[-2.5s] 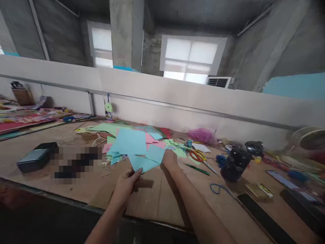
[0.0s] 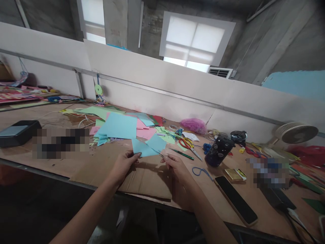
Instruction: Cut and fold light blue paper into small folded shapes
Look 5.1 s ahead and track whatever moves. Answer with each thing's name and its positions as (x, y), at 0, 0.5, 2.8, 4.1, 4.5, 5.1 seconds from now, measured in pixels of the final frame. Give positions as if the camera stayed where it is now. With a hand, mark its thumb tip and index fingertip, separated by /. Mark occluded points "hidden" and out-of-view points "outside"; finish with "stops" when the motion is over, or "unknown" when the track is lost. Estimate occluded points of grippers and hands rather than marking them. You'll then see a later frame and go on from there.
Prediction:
light blue folded paper triangle: (142, 149) (142, 149) (143, 150) (147, 153) stops
left hand: (142, 153)/(142, 155) (143, 154)/(142, 156) (144, 155)/(143, 158) (148, 159)/(147, 159) (148, 159)/(146, 161) (148, 159)/(146, 162)

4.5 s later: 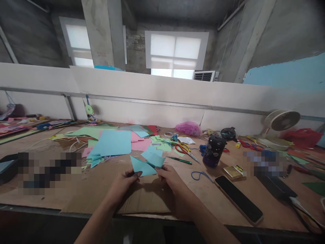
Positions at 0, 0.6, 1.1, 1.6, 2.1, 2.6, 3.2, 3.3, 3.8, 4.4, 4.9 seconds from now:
light blue folded paper triangle: (142, 167) (141, 167) (142, 168) (142, 168) (140, 165) (143, 175) (141, 166) (140, 164) (139, 154) (150, 157) (141, 137)
pink thread snips: hidden (154, 167) (153, 166) (155, 166) (163, 162) (172, 164) stops
brown cardboard sheet: (124, 192) (124, 192) (124, 192) (124, 192) (124, 192) (124, 192) (124, 192) (124, 192) (125, 191) (134, 202) (134, 202)
left hand: (143, 173)/(142, 176) (143, 173)/(142, 176) (143, 173)/(141, 178) (142, 172)/(140, 178) (140, 170)/(139, 173) (140, 174)/(143, 166) (138, 168)/(136, 173) (136, 166)/(134, 171) (135, 157)/(132, 161) (147, 158)/(144, 163) (137, 137)/(136, 144)

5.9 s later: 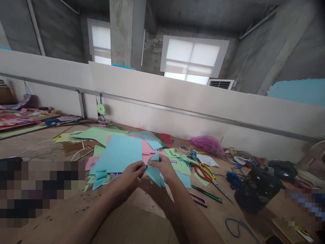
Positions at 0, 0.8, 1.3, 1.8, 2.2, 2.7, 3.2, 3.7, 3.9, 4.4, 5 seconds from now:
light blue folded paper triangle: (154, 171) (151, 164) (147, 161) (147, 158) (149, 157) (150, 156) (150, 157) (152, 158) stops
right hand: (149, 162)/(151, 161) (150, 162)/(154, 165) (156, 159)/(153, 154) (149, 164)/(150, 165) (151, 161)/(154, 164) (153, 160)/(158, 164) (153, 161)/(157, 160) (152, 161)/(156, 164) (155, 159)/(157, 161) stops

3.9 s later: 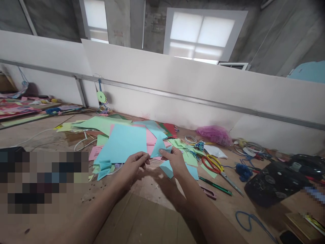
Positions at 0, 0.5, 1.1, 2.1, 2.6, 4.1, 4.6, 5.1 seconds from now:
light blue folded paper triangle: (159, 148) (159, 148) (159, 149) (157, 149) (155, 149) (158, 150) (153, 150) (152, 150)
right hand: (160, 150)/(163, 152) (160, 150)/(163, 153) (160, 150)/(163, 153) (157, 153)/(160, 154) (155, 156)/(158, 155) (159, 151)/(162, 154) (154, 156)/(156, 157) (155, 155)/(157, 158)

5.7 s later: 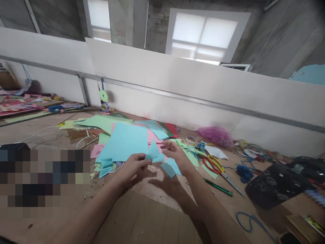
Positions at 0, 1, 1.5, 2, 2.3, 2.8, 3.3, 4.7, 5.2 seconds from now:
light blue folded paper triangle: (154, 154) (160, 153) (160, 153) (160, 153) (160, 153) (160, 156) (160, 154) stops
left hand: (153, 160)/(148, 166) (151, 156)/(150, 162) (150, 154)/(149, 162) (150, 154)/(149, 161) (151, 155)/(149, 161) (152, 155)/(151, 164) (153, 156)/(150, 166) (154, 154)/(153, 165) (156, 156)/(155, 166)
right hand: (164, 151)/(163, 146) (162, 157)/(161, 152) (162, 156)/(160, 151) (161, 156)/(160, 151) (161, 156)/(161, 151) (161, 157)/(161, 154) (161, 157)/(160, 153) (162, 153)/(163, 145) (163, 152)/(164, 144)

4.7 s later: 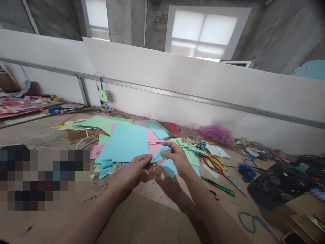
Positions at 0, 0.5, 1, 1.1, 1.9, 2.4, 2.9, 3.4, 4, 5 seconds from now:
light blue folded paper triangle: (160, 154) (162, 153) (163, 152) (163, 152) (164, 151) (164, 151) (159, 156) (153, 147) (151, 147) (148, 146)
left hand: (154, 155)/(153, 165) (156, 156)/(155, 166) (155, 156)/(153, 166) (155, 156)/(155, 166) (155, 157)/(155, 167) (157, 158)/(155, 167) (158, 161)/(155, 166) (152, 154)/(150, 158) (153, 155)/(150, 158) (151, 153)/(148, 158)
right hand: (162, 153)/(163, 145) (163, 152)/(164, 144) (163, 151)/(164, 143) (164, 151)/(164, 142) (165, 150)/(166, 141) (164, 150)/(165, 142) (160, 154)/(160, 144) (156, 154)/(157, 157) (154, 154)/(156, 157) (153, 157)/(154, 158)

